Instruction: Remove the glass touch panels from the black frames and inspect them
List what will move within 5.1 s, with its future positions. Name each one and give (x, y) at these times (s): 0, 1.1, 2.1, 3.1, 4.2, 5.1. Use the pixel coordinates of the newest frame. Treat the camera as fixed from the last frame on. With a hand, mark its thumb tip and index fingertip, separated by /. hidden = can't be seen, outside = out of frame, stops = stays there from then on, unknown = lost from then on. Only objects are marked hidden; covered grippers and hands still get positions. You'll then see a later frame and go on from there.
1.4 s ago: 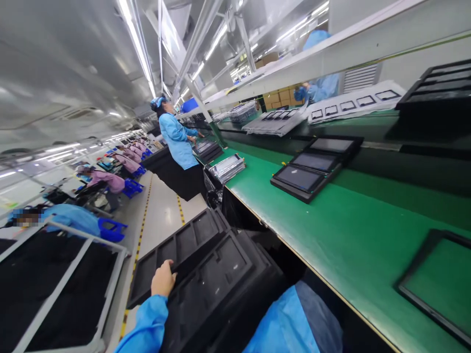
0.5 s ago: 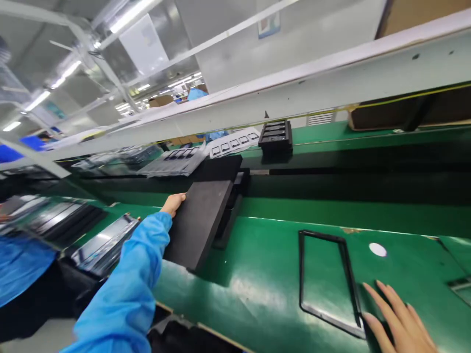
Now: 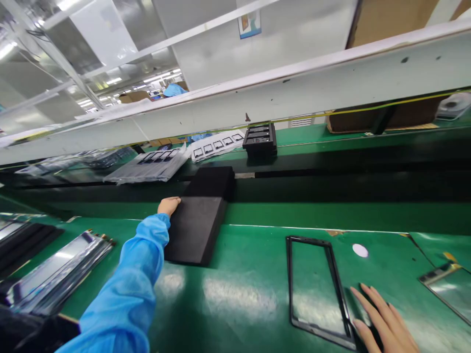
black plastic frame: (318, 289) outside outside outside outside outside
glass touch panel: (452, 291) hidden outside outside hidden outside

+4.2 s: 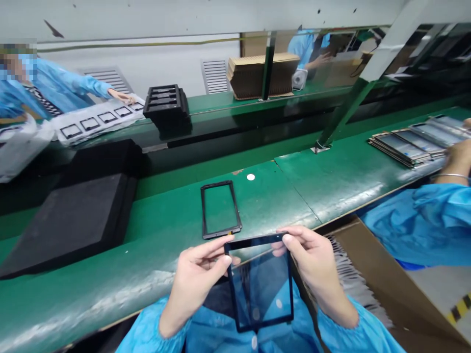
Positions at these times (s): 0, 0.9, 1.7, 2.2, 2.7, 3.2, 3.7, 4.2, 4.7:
black plastic frame: (260, 281) (255, 267) (254, 277) (245, 286) (250, 283) (259, 280) (256, 266) (249, 273) (239, 285)
glass touch panel: (260, 281) (255, 267) (254, 277) (245, 286) (250, 283) (259, 280) (256, 266) (249, 273) (239, 285)
left hand: (231, 254)/(233, 239) (221, 246)/(218, 236) (225, 255)/(225, 234) (241, 257)/(249, 254) (238, 246)/(246, 239) (236, 254)/(243, 244) (228, 253)/(226, 237) (236, 253)/(243, 237) (245, 262)/(249, 251)
right hand: (281, 233)/(276, 232) (294, 234)/(287, 250) (293, 248)/(288, 245) (287, 248)/(284, 246) (279, 231)/(267, 233) (280, 232)/(268, 243) (294, 231)/(283, 225) (284, 244)/(284, 238) (272, 251)/(273, 246)

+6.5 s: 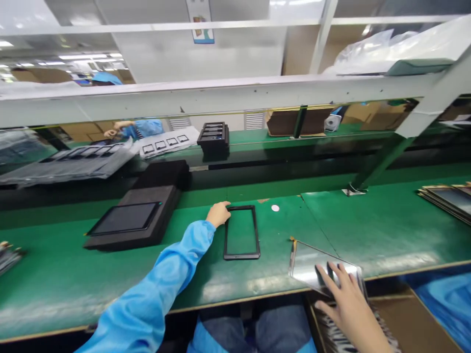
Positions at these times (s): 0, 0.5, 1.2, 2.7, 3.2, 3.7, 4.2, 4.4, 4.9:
black plastic frame: (241, 231) (239, 235) (264, 293) (270, 294) (272, 324) (269, 319) (261, 298) (260, 296) (264, 297)
glass touch panel: (324, 270) (342, 286) (274, 304) (264, 286) (270, 303) (267, 300) (257, 287) (260, 284) (270, 284)
left hand: (235, 212)/(232, 207) (229, 212)/(230, 201) (243, 265)/(245, 245) (246, 263)/(246, 243) (253, 285)/(255, 267) (249, 288)/(254, 271) (235, 272)/(236, 258) (234, 268)/(232, 256) (237, 268)/(232, 257)
right hand: (324, 289)/(317, 267) (348, 287)/(363, 266) (286, 293)/(293, 264) (283, 292)/(292, 265) (297, 272)/(291, 269) (281, 274)/(278, 274) (297, 270)/(290, 283) (299, 267)/(293, 285) (310, 269)/(299, 278)

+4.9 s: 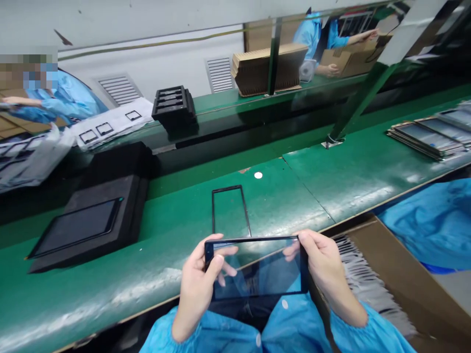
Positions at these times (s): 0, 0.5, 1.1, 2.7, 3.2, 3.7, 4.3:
black plastic frame: (256, 268) (252, 276) (255, 278) (255, 256) (259, 257) (264, 261) (257, 257)
glass touch panel: (256, 268) (252, 276) (255, 278) (255, 256) (259, 257) (264, 261) (257, 257)
left hand: (222, 250)/(218, 237) (247, 252)/(256, 247) (240, 249)/(249, 241) unknown
right hand: (298, 230)/(289, 240) (284, 248)/(281, 242) (283, 235)/(273, 239) (282, 226)/(270, 221) (291, 225)/(292, 212) (295, 228)/(297, 218) (292, 230)/(291, 224)

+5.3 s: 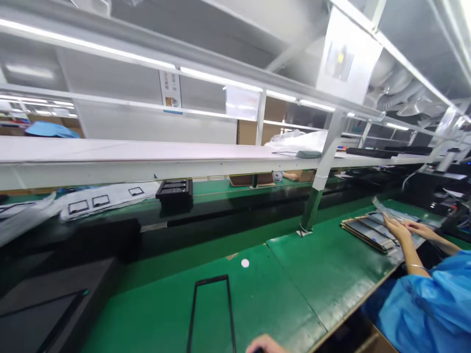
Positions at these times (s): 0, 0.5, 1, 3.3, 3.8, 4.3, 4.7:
black plastic frame: hidden hidden outside (78, 271) stops
glass touch panel: hidden hidden outside (78, 271) stops
black plastic frame: (212, 316) (212, 316) (212, 316) (212, 316) (218, 311) (227, 304) (233, 314)
glass touch panel: hidden hidden hidden (301, 275) (301, 279) (309, 338) outside

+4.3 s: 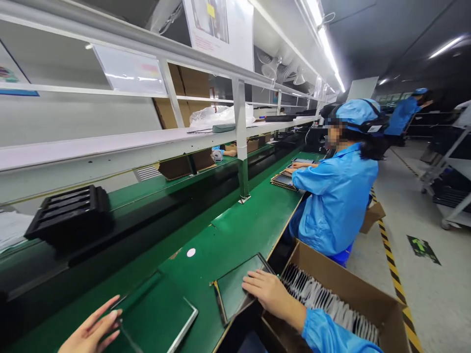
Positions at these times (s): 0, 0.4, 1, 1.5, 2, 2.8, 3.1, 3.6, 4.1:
black plastic frame: (156, 316) (158, 323) outside outside outside outside outside outside outside
glass touch panel: (243, 286) (227, 320) outside outside outside outside outside outside outside
left hand: (118, 309)/(114, 300) (128, 326)/(121, 321) outside/(149, 327) outside/(150, 331) outside/(152, 335) outside/(153, 334) outside/(154, 332) outside/(161, 336) outside
right hand: (251, 289)/(238, 287) (249, 304)/(235, 305) (221, 334)/(224, 295) (216, 337)/(220, 300) (213, 339)/(218, 303) (212, 342)/(219, 303) (211, 342)/(217, 305) (216, 322)/(216, 292) (205, 315)/(207, 316)

